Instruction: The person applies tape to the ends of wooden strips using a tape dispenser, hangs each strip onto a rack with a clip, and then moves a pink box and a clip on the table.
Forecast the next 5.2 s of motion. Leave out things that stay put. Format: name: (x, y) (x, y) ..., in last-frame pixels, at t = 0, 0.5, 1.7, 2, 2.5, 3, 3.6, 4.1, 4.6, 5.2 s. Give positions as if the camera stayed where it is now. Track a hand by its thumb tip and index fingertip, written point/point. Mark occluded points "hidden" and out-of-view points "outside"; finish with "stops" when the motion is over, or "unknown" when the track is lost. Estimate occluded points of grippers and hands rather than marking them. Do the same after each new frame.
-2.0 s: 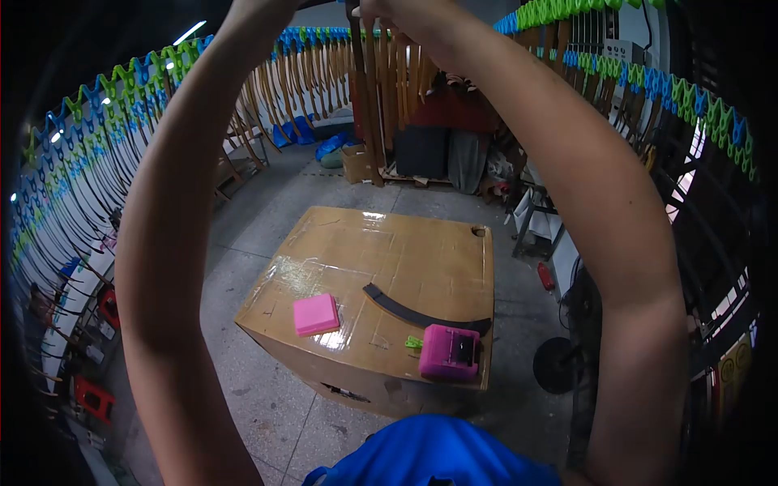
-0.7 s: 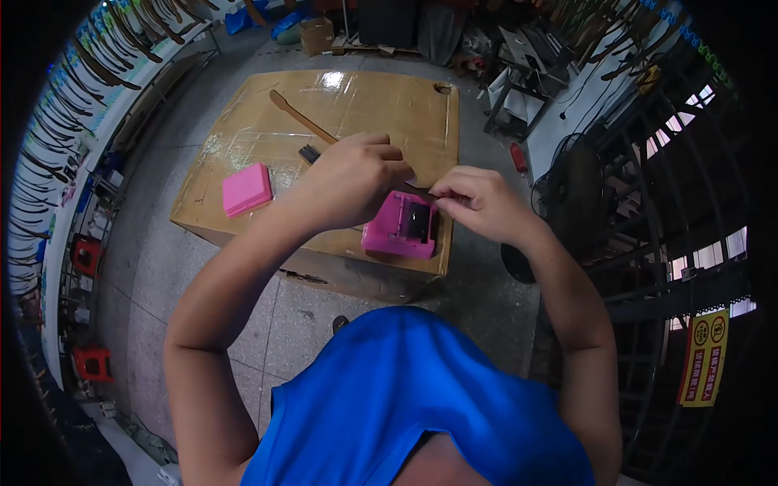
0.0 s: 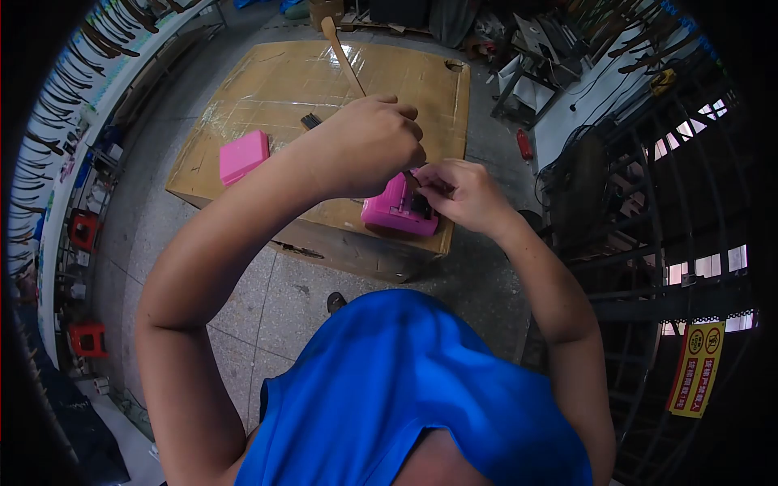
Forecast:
brown strip: (362, 95) (346, 161) (521, 197) (559, 155) outside hidden hidden hidden hidden hidden
brown strip: hidden hidden hidden hidden hidden hidden hidden hidden (402, 141) (357, 100)
left hand: (389, 166)/(401, 165) (390, 198)/(410, 187) (428, 196)/(445, 188) (454, 194)/(464, 177) unknown
right hand: (425, 192)/(421, 178) (455, 203)/(445, 195) (604, 214)/(603, 203) (652, 145)/(660, 118) unknown

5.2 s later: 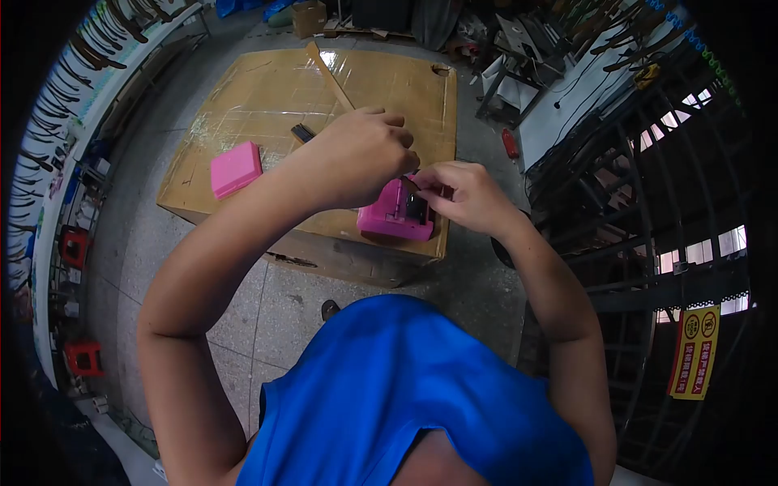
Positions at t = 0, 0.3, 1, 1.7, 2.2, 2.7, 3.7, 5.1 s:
brown strip: (350, 108) (361, 105) (348, 171) (437, 207) (501, 205) (590, 163) (676, 74) hidden
large cardboard box: (319, 146) (319, 146) (319, 146) (319, 146) (319, 146) (319, 146) (319, 146) (333, 137)
left hand: (386, 172)/(399, 168) (391, 173)/(398, 172) (393, 204)/(409, 195) (393, 204)/(410, 194) (413, 203)/(430, 195) (483, 206)/(494, 189) unknown
right hand: (427, 196)/(420, 181) (420, 198)/(414, 183) (450, 207)/(440, 201) (517, 237)/(514, 230) (578, 219)/(577, 212) (667, 142)/(673, 113) unknown

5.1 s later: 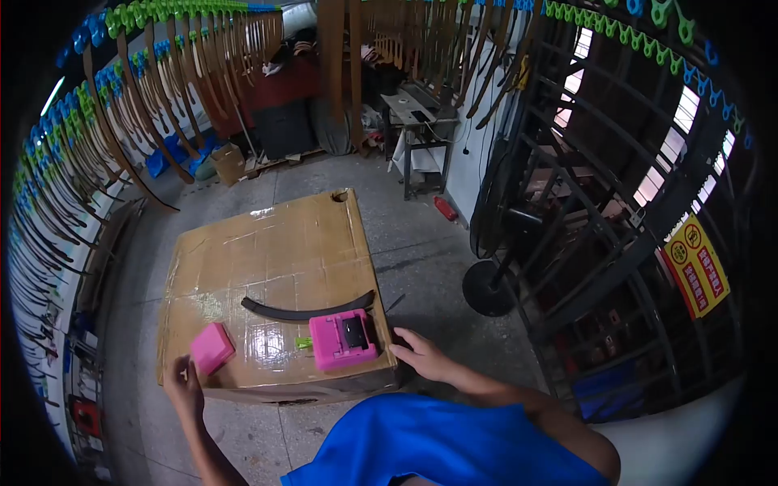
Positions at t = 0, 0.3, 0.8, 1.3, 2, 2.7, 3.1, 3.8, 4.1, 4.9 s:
brown strip: hidden hidden hidden hidden hidden (306, 327) (250, 319) (273, 295) (258, 328) (305, 360)
large cardboard box: (277, 294) (278, 293) (277, 302) (266, 319) stops
left hand: (191, 365)/(186, 358) (164, 369)/(155, 365) (156, 373)/(149, 369) (154, 402)/(146, 401) (154, 375)/(146, 367) (298, 325)/(297, 318) (316, 344)/(318, 335) (324, 349)/(327, 348) (320, 364)/(323, 358) (334, 375)/(342, 357)
right hand: (393, 345)/(392, 328) (390, 356)/(389, 342) (393, 380)/(395, 362) (399, 373)/(396, 349) (354, 312)/(359, 301) (346, 316)/(350, 306) (360, 342)/(354, 331) (353, 357)/(345, 346) (364, 355)/(353, 348) (409, 342)/(397, 342)

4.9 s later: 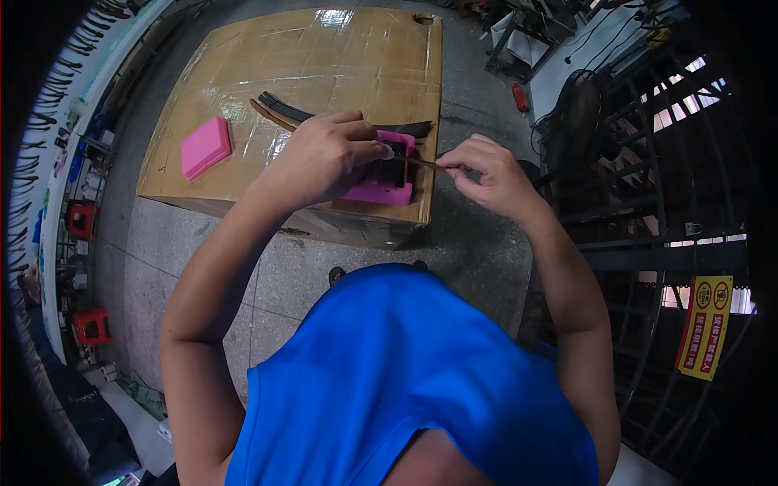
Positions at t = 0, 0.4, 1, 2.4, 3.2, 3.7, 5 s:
brown strip: (334, 141) (430, 164) (530, 122) hidden hidden hidden hidden
left hand: (360, 169)/(379, 150) (366, 167)/(384, 150) (408, 157)/(422, 142) unknown
right hand: (459, 172)/(446, 164) (537, 198)/(534, 191) (634, 119)/(636, 93) unknown

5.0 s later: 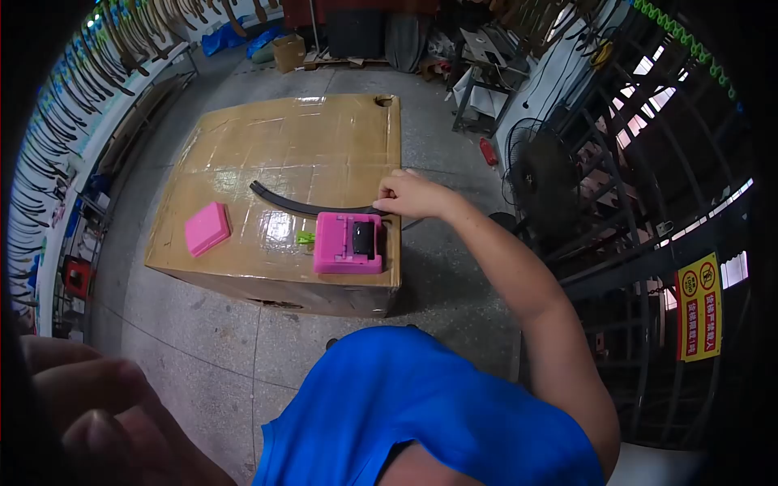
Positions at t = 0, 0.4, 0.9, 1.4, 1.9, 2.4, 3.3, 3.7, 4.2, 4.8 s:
brown strip: hidden (305, 196) (271, 173) (292, 161) (283, 216) (307, 230) (447, 219) (524, 152) (623, 65) (610, 37)
left hand: (141, 389)/(146, 358) (267, 217)/(280, 199) (324, 214)/(334, 204) (333, 218)/(339, 220) (329, 240)/(341, 231) (340, 249)/(354, 234) (363, 240)/(375, 228) (417, 224)/(423, 208) outside unknown
right hand: (378, 203)/(387, 198) (368, 190)/(378, 185) (367, 224)/(363, 213) (361, 235)/(359, 223) (381, 236)/(372, 230) (404, 239)/(391, 234) (550, 206)/(546, 196) (602, 106)/(603, 68) (660, 21)/(653, 3) outside

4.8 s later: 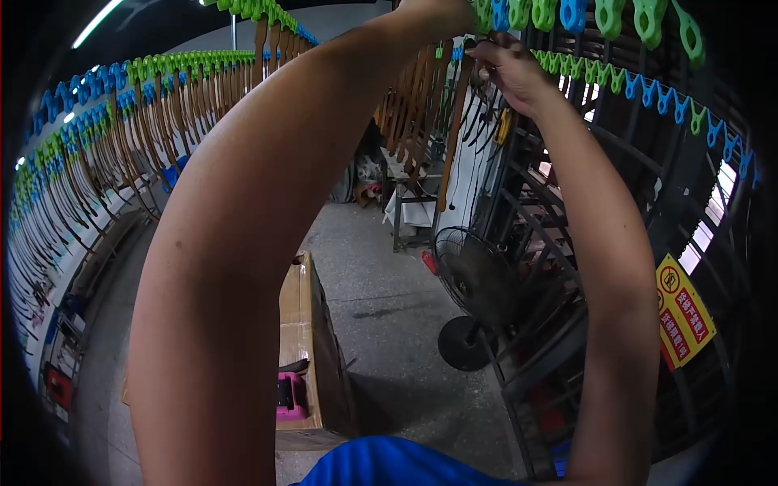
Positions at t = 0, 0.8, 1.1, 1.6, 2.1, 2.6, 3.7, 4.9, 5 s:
brown strip: (453, 131) (416, 149) (416, 149) hidden hidden hidden hidden hidden hidden
brown strip: hidden hidden hidden (246, 364) (243, 356) (231, 354) (217, 328) (285, 389) (298, 389)
brown strip: hidden hidden hidden (252, 363) (249, 354) (231, 369) (252, 369) stops
left hand: (478, 39)/(477, 35) (290, 178)/(296, 165) (211, 324)/(215, 311) (225, 367)/(228, 358) (235, 349)/(238, 345) (243, 354)/(244, 349) (249, 380)/(253, 380) (263, 401)/(270, 389) (265, 403)/(271, 388)
right hand: (464, 51)/(472, 49) (451, 221)/(467, 198) (304, 355)/(304, 341) (295, 355)/(301, 347) (284, 344)/(287, 336) (279, 342)/(281, 335) (275, 389)/(271, 379) (381, 385)/(372, 381) (403, 382)/(395, 379)

